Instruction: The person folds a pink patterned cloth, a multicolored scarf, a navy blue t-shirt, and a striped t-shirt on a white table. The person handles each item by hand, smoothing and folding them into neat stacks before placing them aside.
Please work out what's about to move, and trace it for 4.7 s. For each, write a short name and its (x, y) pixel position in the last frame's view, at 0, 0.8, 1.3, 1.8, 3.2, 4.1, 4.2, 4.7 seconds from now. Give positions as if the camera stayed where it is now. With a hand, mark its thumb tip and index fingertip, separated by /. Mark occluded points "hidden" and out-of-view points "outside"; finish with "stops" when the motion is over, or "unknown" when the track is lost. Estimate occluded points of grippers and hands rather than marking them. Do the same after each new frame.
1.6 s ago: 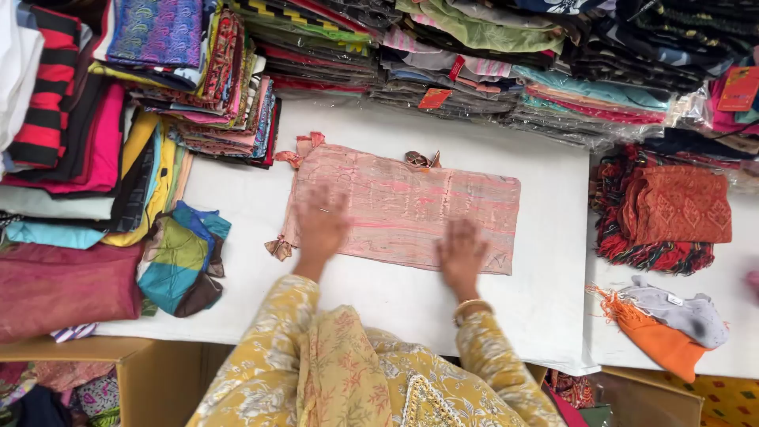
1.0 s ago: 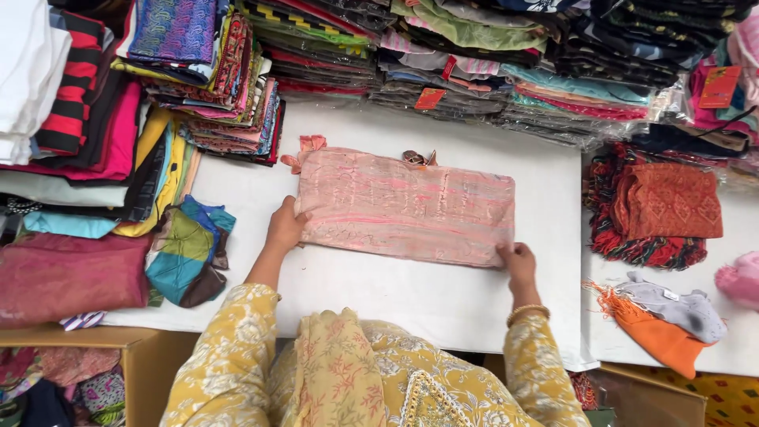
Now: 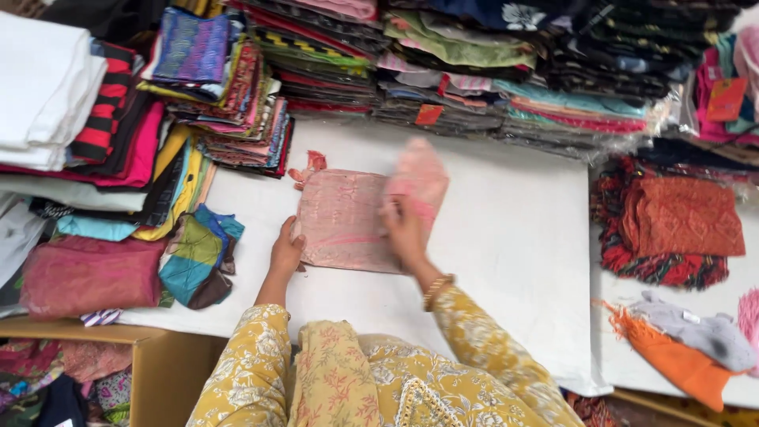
pink patterned cloth with tassels: (370, 218) (352, 212) (360, 221) (333, 208) (334, 227) (349, 202) (362, 199) (402, 210)
left hand: (302, 238)/(292, 217) (305, 237)/(301, 210) (314, 251)/(312, 227) (296, 231)/(308, 230) (321, 215)/(326, 201) (321, 210)/(317, 203) (339, 209)/(339, 208) (376, 212)/(370, 204)
right hand: (383, 210)/(387, 200) (391, 236)/(397, 233) (393, 242)/(402, 235) (311, 235)/(313, 219) (350, 242)/(334, 229) (363, 199)/(374, 195) (376, 196)/(379, 195) (419, 207)/(428, 222)

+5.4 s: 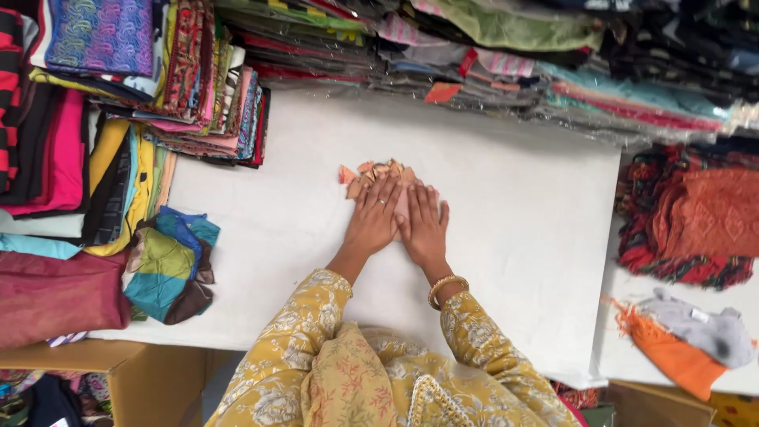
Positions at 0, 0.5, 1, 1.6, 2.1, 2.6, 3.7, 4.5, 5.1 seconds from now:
pink patterned cloth with tassels: (398, 197) (389, 186) (386, 199) (355, 263) outside outside outside (138, 78) (138, 78)
multicolored checked scarf: (171, 266) (171, 266) (171, 266) (171, 266) (171, 266) (171, 266) (432, 217) (421, 225) (438, 225)
left hand: (398, 213)/(399, 182) (395, 212)/(394, 180) (391, 210)/(391, 176) (361, 270)/(373, 237) outside (97, 53)/outside (129, 12)/outside (414, 264)/(399, 226) (400, 176)/(419, 170)
right hand: (397, 215)/(408, 186) (400, 213)/(408, 185) (399, 212)/(411, 182) (390, 230)/(383, 229) (376, 296)/(378, 235) (375, 306)/(366, 234) (478, 250)/(483, 237) (452, 261)/(443, 246) (557, 217)/(557, 198)

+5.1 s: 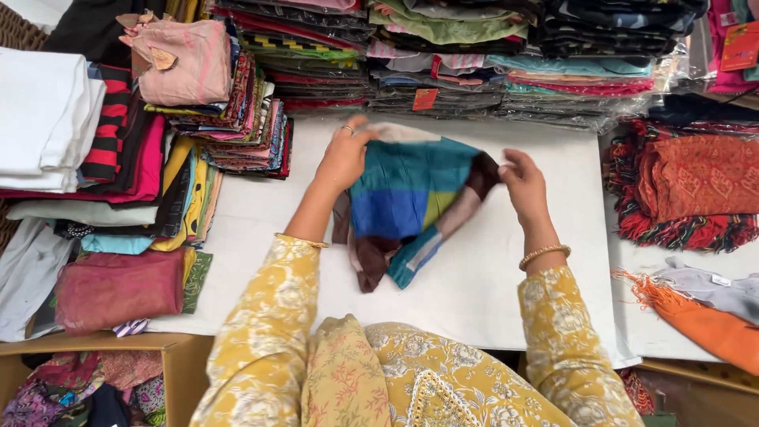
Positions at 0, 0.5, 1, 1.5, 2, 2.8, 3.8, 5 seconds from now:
multicolored checked scarf: (409, 199) (398, 196) (395, 205) (397, 202) (394, 203) (389, 197) (392, 198) (426, 215)
left hand: (365, 153)/(378, 147) (358, 265)/(342, 254) (370, 237)/(370, 233) (357, 227)/(364, 219) (424, 244)/(424, 235) (424, 241)/(426, 233) (396, 224)/(400, 220) (288, 186)/(292, 175)
right hand: (498, 173)/(496, 158) (405, 282)/(399, 258) (463, 247)/(463, 230) (467, 201)/(456, 200) (454, 212)/(447, 213) (431, 239)/(428, 230) (448, 258)/(443, 252) (598, 174)/(607, 170)

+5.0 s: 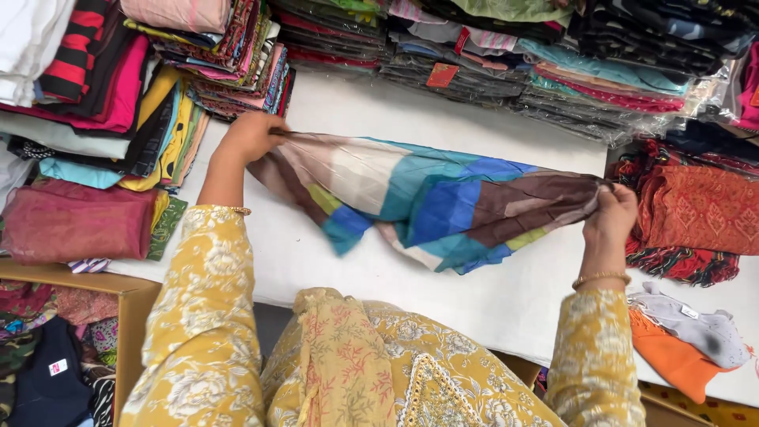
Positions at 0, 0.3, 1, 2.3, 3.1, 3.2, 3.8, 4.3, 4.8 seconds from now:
multicolored checked scarf: (427, 199) (423, 197) (426, 202) (416, 204) (426, 218) (425, 221) (448, 224) (428, 226) (422, 228)
left hand: (283, 143)/(288, 132) (266, 150)/(271, 135) (431, 232)/(425, 208) (429, 243)/(422, 239) (410, 186)/(428, 168) (408, 187)/(424, 171) (389, 183)/(384, 168) (349, 198)/(362, 191) (381, 250)/(386, 243)
right hand: (604, 186)/(613, 183) (576, 187)/(580, 183) (465, 217)/(466, 210) (439, 248)/(439, 239) (463, 261)/(463, 252) (475, 260)/(475, 252) (541, 241)/(545, 236) (500, 231)/(501, 227) (496, 241)/(496, 237)

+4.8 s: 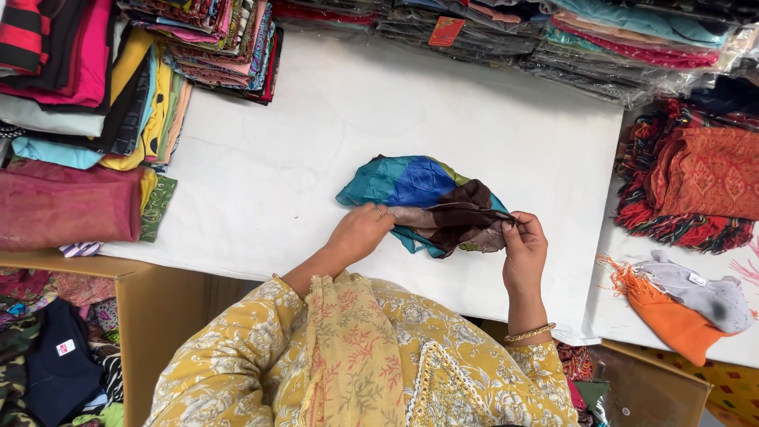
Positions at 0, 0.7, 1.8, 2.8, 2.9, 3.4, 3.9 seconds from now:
left hand: (385, 227)/(391, 219) (356, 224)/(373, 220) (346, 189)/(351, 180) (349, 190)/(358, 181) (345, 195)/(359, 185) (368, 199)/(372, 188) (378, 176)/(380, 175)
right hand: (508, 221)/(509, 215) (499, 227)/(500, 222) (497, 233)/(497, 227) (498, 239)/(498, 234) (496, 241)/(496, 236) (493, 242)/(493, 237) (479, 250)/(477, 244)

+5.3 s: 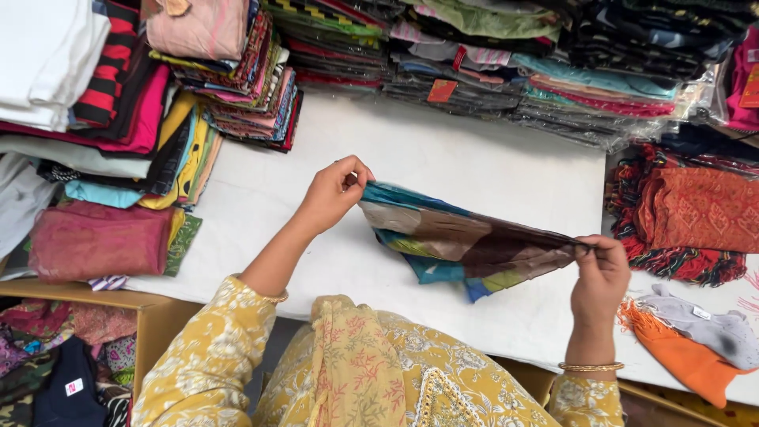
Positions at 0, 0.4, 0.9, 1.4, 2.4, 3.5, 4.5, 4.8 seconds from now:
multicolored checked scarf: (463, 241) (476, 209) (473, 109) (433, 157) (425, 189) (413, 192) (418, 174) (417, 174)
left hand: (361, 186)/(360, 185) (348, 155)/(385, 146) (387, 27)/(401, 21) (328, 194)/(342, 191) (329, 227)/(325, 221) (355, 108)/(358, 101) (390, 193)/(395, 166) (388, 195)/(393, 169)
right hand: (579, 246)/(585, 241) (638, 207)/(645, 205) (616, 94)/(621, 86) (509, 231)/(508, 226) (526, 245)/(526, 239) (504, 151)/(503, 148) (509, 241)/(499, 238) (436, 230)/(428, 212)

